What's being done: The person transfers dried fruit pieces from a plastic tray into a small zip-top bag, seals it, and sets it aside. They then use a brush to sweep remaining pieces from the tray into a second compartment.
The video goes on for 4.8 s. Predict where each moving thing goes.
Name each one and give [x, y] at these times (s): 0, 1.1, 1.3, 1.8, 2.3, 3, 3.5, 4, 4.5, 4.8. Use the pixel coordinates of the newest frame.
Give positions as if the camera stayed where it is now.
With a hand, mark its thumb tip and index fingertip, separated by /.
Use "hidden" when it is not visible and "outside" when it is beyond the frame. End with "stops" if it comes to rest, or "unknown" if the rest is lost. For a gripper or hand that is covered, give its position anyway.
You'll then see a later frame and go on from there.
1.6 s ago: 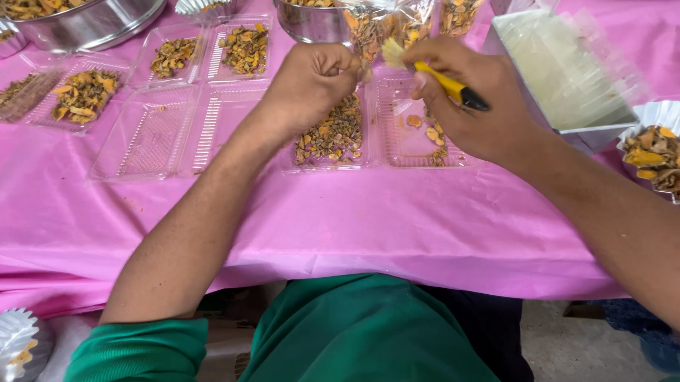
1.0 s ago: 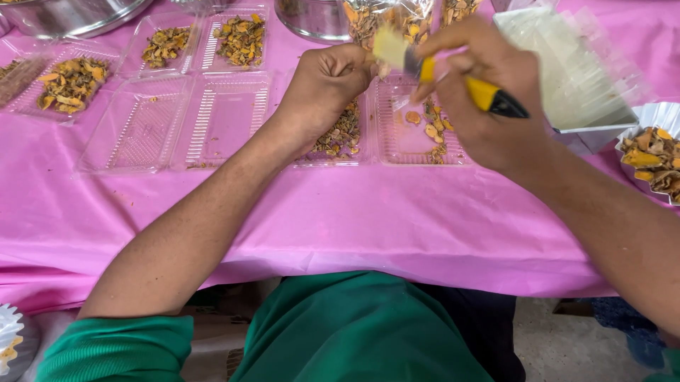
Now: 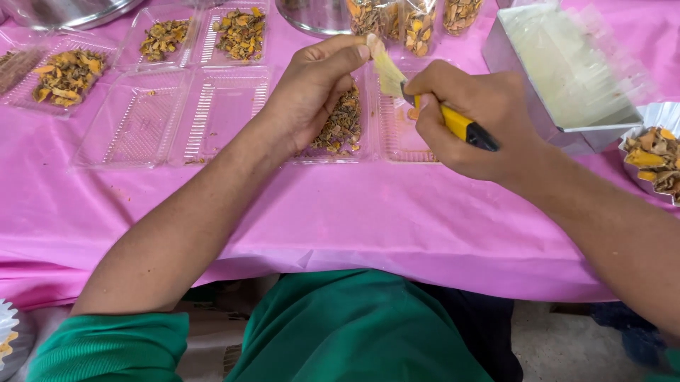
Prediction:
yellow-handled brush: [441, 112] [443, 69] [440, 66] [481, 75] [459, 85] [456, 112] [490, 49] [468, 47] [448, 68] [426, 92]
long tan dried fruit slice: [374, 46] [400, 73] [398, 75] [384, 73] [379, 71] [379, 70] [393, 69] [425, 121] stops
left hand: [370, 52]/[377, 47] [389, 80]/[390, 84] [388, 87]/[387, 88] [383, 80]/[360, 89] [381, 76]/[367, 87] [372, 83]/[366, 92] [387, 73]/[371, 87] [336, 79]/[340, 88] [283, 116]/[281, 128] [285, 125]/[285, 130]
right hand: [428, 86]/[415, 94] [411, 85]/[408, 80] [409, 88]/[406, 84] [458, 58]/[441, 52] [452, 77]/[438, 69] [442, 83]/[434, 100] [452, 31]/[435, 31] [441, 47]/[441, 57] [436, 72]/[424, 76] [428, 105]/[407, 104]

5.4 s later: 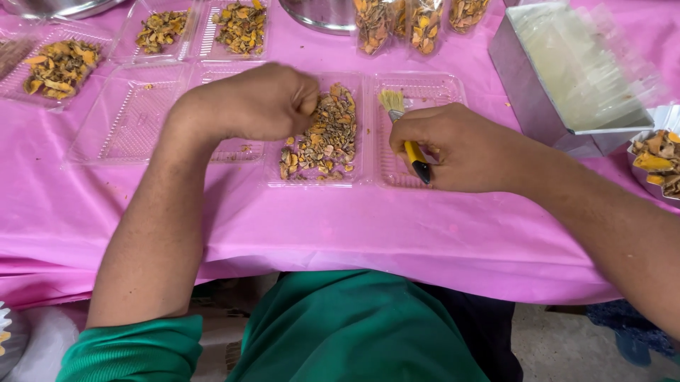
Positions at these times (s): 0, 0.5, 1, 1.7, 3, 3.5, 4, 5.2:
yellow-handled brush: [409, 142] [419, 101] [468, 49] [444, 71] [513, 72] [497, 86] [494, 82] [429, 74]
small brown dried fruit piece: hidden [386, 101] [422, 47] [410, 66] [401, 77] [395, 74] [390, 61] [401, 83]
left hand: [297, 123]/[293, 131] [380, 102]/[365, 105] [412, 47]/[398, 57] [405, 70]/[402, 87] [381, 97]/[381, 88] [377, 102]/[381, 85] [379, 84]/[371, 84] [392, 89]/[385, 96]
right hand: [411, 171]/[406, 163] [401, 115]/[400, 109] [431, 57]/[440, 51] [421, 78]/[422, 78] [505, 42]/[482, 57] [487, 48]/[479, 76] [487, 60]/[469, 79] [415, 91]/[404, 73]

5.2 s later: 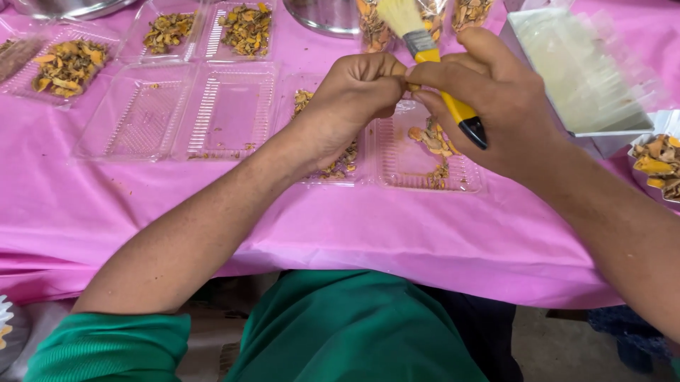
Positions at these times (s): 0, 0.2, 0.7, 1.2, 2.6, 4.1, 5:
yellow-handled brush: [438, 76] [450, 75] [456, 80] [528, 88] [480, 338] [560, 338] [516, 347]
small brown dried fruit piece: [410, 85] [415, 78] [421, 87] [398, 60] [405, 138] stops
left hand: [400, 91]/[394, 97] [407, 81]/[408, 90] [418, 92]/[402, 102] [387, 73]/[378, 79] [293, 100]/[292, 95] [289, 141]/[285, 149] [311, 125]/[321, 134]
right hand: [424, 92]/[413, 75] [424, 82]/[423, 72] [434, 77]/[434, 68] [512, 62]/[476, 54] [469, 354]/[453, 333] [534, 334]/[540, 331] [596, 308]/[595, 313]

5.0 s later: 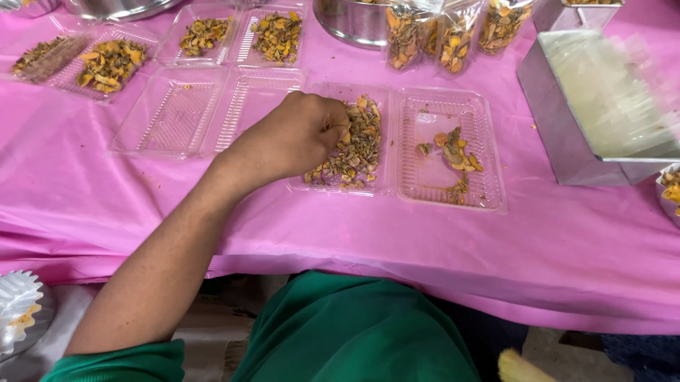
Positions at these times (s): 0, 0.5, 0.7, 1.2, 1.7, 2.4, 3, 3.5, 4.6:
yellow-handled brush: [525, 371] [487, 102] [479, 71] [484, 88] [471, 112] [471, 118] [475, 122] [479, 83] [495, 83]
small orange dried fruit piece: hidden hidden [431, 96] [434, 102] [413, 95] [397, 67] [405, 69] [417, 86] [423, 80]
left hand: [332, 133]/[341, 142] [364, 100]/[370, 115] [428, 89]/[412, 100] [431, 100]/[430, 112] [406, 99]/[400, 103] [398, 82]/[379, 84] [401, 75]/[402, 81] [410, 91]/[413, 95] [416, 84]/[404, 92]
right hand: [612, 338]/[611, 343] [452, 136]/[454, 132] [434, 98]/[442, 98] [446, 107]/[441, 101] [444, 108]/[437, 98] [471, 111]/[438, 92] [472, 112]/[445, 105] [458, 90]/[443, 71] [459, 71]/[464, 44]

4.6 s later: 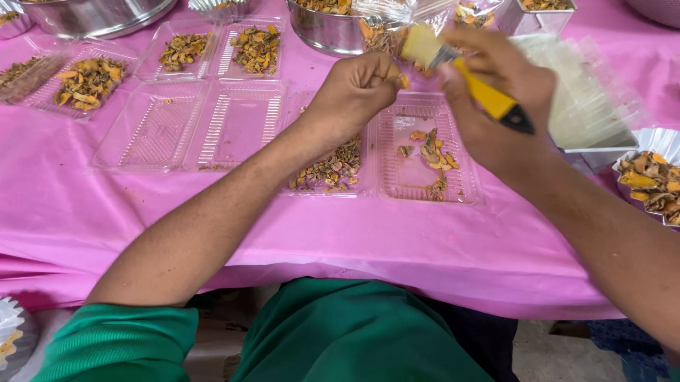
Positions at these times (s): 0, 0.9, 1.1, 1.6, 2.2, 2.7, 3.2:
yellow-handled brush: [470, 81] [479, 82] [469, 91] [449, 110] [444, 115] [439, 104] [451, 94]
small orange dried fruit piece: [404, 82] [398, 111] stops
yellow-orange dried fruit chip: hidden hidden hidden hidden [329, 128] [399, 123] [409, 116]
left hand: [398, 85]/[387, 93] [388, 84]/[374, 98] [335, 104]/[330, 111] [295, 145]/[287, 144] [317, 133]/[306, 137] [393, 125]/[382, 126] [355, 115]/[347, 120]
right hand: [436, 71]/[439, 46] [445, 66]/[436, 63] [449, 84]/[434, 78] [430, 108]/[418, 103] [424, 114]/[411, 112] [403, 117]/[403, 115] [412, 105]/[416, 113]

